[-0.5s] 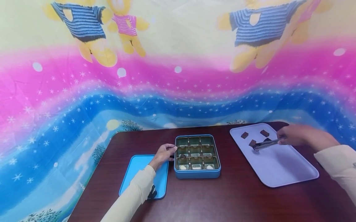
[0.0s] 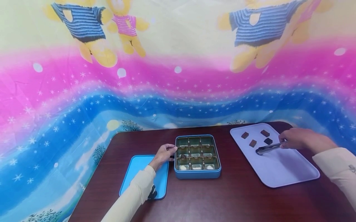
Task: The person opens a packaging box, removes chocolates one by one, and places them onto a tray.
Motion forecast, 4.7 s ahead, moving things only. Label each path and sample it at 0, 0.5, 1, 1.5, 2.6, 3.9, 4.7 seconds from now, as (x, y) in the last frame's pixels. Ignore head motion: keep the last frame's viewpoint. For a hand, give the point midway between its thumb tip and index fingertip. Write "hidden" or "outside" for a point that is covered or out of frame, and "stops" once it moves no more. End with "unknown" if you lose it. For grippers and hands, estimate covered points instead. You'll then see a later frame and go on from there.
metal tongs: (271, 147) (250, 138) (230, 130) (211, 135) (189, 148) (185, 152) (186, 151)

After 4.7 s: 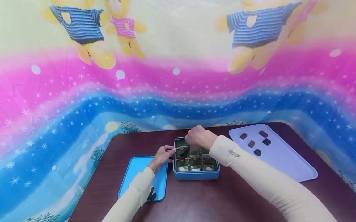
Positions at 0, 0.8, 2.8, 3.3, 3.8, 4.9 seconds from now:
metal tongs: (185, 152) (193, 140) hidden hidden hidden (211, 142)
dark oval chocolate: (181, 158) (185, 145) hidden hidden (277, 149) (277, 149)
right hand: (196, 147) (204, 137) unknown

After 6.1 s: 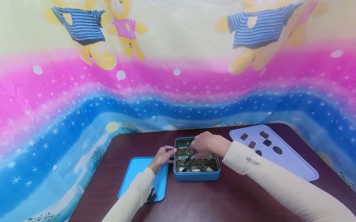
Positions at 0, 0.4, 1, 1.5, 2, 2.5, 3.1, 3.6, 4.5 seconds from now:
metal tongs: (190, 162) (188, 163) (188, 165) (187, 165) (188, 163) (188, 163) (187, 164) (187, 163) (204, 141)
white oval chocolate: (181, 169) (181, 169) (181, 169) (181, 169) (181, 169) (181, 169) (181, 169) (181, 170) (195, 147)
right hand: (198, 157) (197, 157) (196, 158) (197, 158) (196, 157) (197, 157) (197, 157) (196, 156) (217, 138)

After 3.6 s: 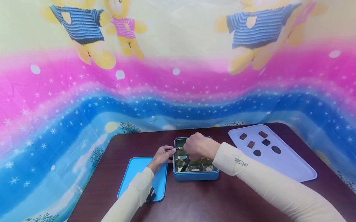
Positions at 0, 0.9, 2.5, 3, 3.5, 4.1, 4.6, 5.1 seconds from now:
metal tongs: (186, 163) (204, 141) hidden hidden hidden (221, 141) (206, 154) (203, 159)
white oval chocolate: (180, 170) (194, 147) hidden hidden (262, 161) stops
right hand: (195, 156) (217, 138) unknown

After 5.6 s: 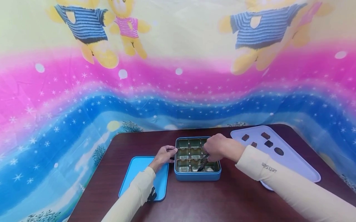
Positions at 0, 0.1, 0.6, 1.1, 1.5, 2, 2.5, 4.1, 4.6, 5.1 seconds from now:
metal tongs: (204, 162) (204, 162) (202, 162) (202, 162) (202, 160) (207, 151) (226, 138) hidden hidden (274, 141)
white rectangular chocolate: (195, 170) (195, 170) (195, 170) (195, 169) (195, 167) (199, 157) (215, 143) hidden hidden (284, 159)
right hand: (213, 159) (213, 159) (212, 157) (212, 156) (213, 156) (221, 147) (240, 137) unknown

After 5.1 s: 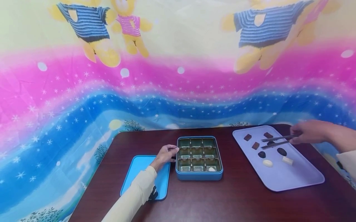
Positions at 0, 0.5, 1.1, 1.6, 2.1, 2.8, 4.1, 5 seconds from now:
metal tongs: (277, 141) (242, 144) (222, 157) (221, 159) (219, 163) (219, 163) (232, 143) (270, 147)
white round chocolate: (212, 169) (212, 169) (212, 169) (212, 169) (212, 169) (211, 169) (220, 151) (256, 152)
right hand: (291, 142) (255, 146) (236, 155) (231, 159) (230, 159) (229, 159) (247, 143) (287, 148)

